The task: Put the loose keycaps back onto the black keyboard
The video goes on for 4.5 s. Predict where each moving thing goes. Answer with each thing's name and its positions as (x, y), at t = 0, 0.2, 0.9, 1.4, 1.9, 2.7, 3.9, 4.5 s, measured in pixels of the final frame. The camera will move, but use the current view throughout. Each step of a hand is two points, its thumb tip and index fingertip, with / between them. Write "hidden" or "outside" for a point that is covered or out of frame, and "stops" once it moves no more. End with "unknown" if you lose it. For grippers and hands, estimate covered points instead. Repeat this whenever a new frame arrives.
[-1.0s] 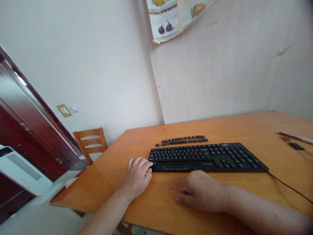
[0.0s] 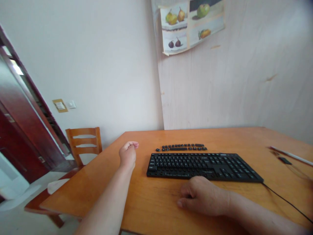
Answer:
small black keycap: (163, 147) (163, 147) (163, 147) (163, 147) (163, 147) (163, 147) (163, 165) (162, 166)
left hand: (134, 147)/(137, 145) (134, 152)/(137, 151) (138, 154)/(142, 155) stops
right hand: (183, 204)/(193, 208) (184, 203)/(194, 207) (174, 147)/(174, 148) (166, 146)/(166, 145) (165, 147)/(165, 146) (165, 148)/(166, 148) (161, 169)/(162, 170) (161, 170)/(162, 169)

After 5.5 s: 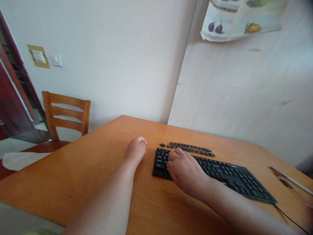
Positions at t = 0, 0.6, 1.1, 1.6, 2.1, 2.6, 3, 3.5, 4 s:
right hand: (170, 167)/(172, 172) (170, 169)/(172, 172) (174, 178)/(172, 178) (174, 178)/(172, 177) (176, 173)/(173, 175) (176, 172)/(173, 175) (183, 150)/(180, 153) (177, 142)/(176, 143) (173, 144)/(172, 142)

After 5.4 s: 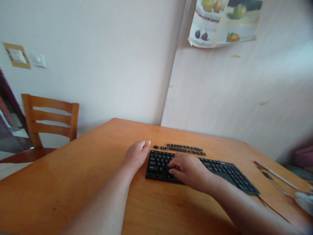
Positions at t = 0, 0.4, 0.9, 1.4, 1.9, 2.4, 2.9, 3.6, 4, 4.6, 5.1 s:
small black keycap: (175, 168) (172, 170) hidden hidden hidden (167, 169) stops
right hand: (172, 171)/(171, 171) (170, 171)/(170, 173) (169, 171)/(172, 175) (169, 170)/(172, 175) (173, 182)/(170, 179) (174, 173)/(173, 176) (174, 175)/(171, 178) (180, 151)/(176, 154) (175, 141)/(173, 142) (170, 146)/(169, 145) (171, 146)/(170, 146)

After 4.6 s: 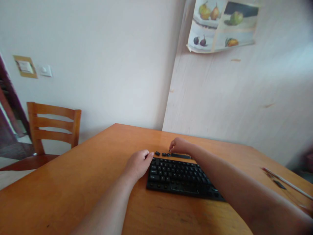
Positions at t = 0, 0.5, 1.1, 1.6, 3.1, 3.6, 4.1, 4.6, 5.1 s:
small black keycap: (170, 151) (171, 151) (180, 178) (178, 179) (174, 180) stops
right hand: (172, 152)/(171, 151) (172, 152)/(172, 152) (177, 182)/(176, 181) (176, 182)/(177, 183) (181, 183)/(181, 191) (181, 182)/(182, 190) (184, 152)/(181, 154) (176, 152)/(175, 151) (175, 151)/(175, 152)

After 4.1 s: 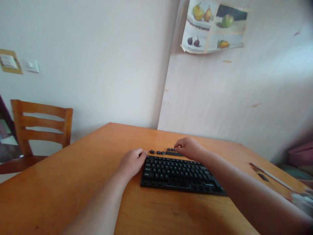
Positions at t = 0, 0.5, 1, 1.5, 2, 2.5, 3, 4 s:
small black keycap: (169, 149) (169, 149) (169, 149) (178, 166) (177, 176) (174, 177) stops
right hand: (177, 150)/(175, 151) (170, 150)/(170, 149) (170, 150)/(169, 150) (176, 170)/(174, 169) (174, 179)/(175, 181) (173, 180)/(175, 182) (179, 179)/(180, 186) (182, 149)/(179, 151)

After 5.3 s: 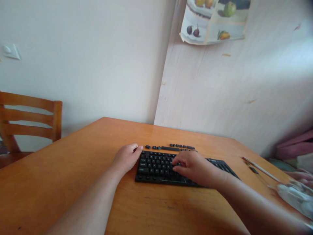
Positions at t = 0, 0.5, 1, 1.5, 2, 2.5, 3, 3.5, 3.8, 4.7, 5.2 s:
small black keycap: (179, 164) (177, 171) (176, 172) (174, 173) (173, 173) (171, 172) stops
right hand: (176, 168)/(173, 167) (176, 174)/(175, 176) (175, 174)/(175, 176) (175, 174)/(177, 178) (175, 174)/(176, 178) (179, 175)/(180, 182) (184, 161)/(184, 169) (175, 145)/(174, 144) (172, 146)/(172, 145) stops

